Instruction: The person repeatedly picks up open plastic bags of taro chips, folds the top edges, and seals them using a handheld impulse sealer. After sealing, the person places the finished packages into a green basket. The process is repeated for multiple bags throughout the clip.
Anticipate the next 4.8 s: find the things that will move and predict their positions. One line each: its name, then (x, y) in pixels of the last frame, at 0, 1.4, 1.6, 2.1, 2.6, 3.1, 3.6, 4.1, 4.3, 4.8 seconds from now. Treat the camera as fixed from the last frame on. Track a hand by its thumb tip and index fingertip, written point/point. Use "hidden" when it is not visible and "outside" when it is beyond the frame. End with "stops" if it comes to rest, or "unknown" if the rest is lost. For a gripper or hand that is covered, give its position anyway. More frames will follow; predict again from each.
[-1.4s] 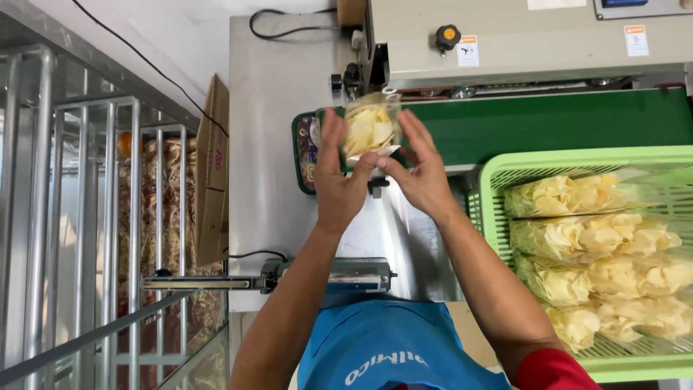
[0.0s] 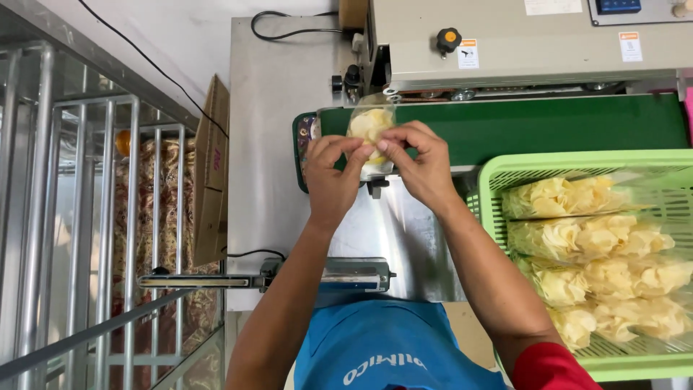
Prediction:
clear plastic bag of taro chips: (371, 132) (377, 149) (379, 148) (378, 146) (377, 140) (373, 134) (367, 135) (364, 142) (368, 141) (375, 142)
left hand: (374, 145)/(363, 140) (373, 134)/(374, 118) (374, 131)/(378, 119) (369, 141)/(365, 131) (368, 135)/(367, 124) (363, 127)/(361, 118) (347, 128)/(353, 116) (357, 139)/(352, 124) (355, 134)/(354, 122) (364, 126)/(365, 117)
right hand: (380, 140)/(385, 131) (383, 153)/(387, 146) (388, 148)/(391, 141) (383, 156)/(388, 141) (388, 146)/(395, 136) (391, 141)/(399, 135) (384, 153)/(391, 141) (373, 143)/(378, 135) (379, 143)/(385, 134) (382, 143)/(386, 133)

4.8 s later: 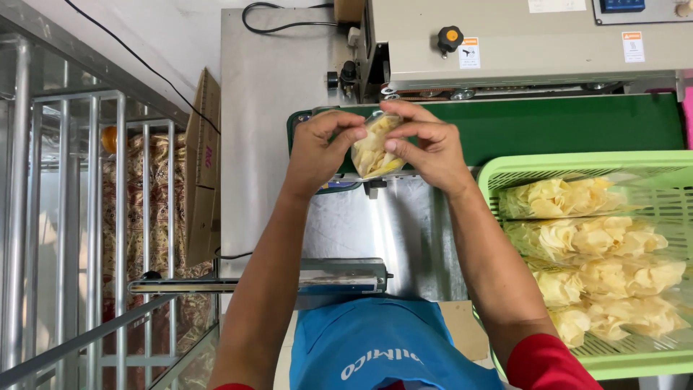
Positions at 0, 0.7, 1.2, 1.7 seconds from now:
clear plastic bag of taro chips: (377, 146) (374, 140) (366, 136) (377, 132)
left hand: (365, 130)/(366, 120) (364, 124)/(366, 124) (386, 180)/(347, 108) (384, 181)/(342, 118)
right hand: (385, 147)/(388, 137) (387, 147)/(392, 141) (391, 171)/(413, 107) (399, 145)/(406, 114)

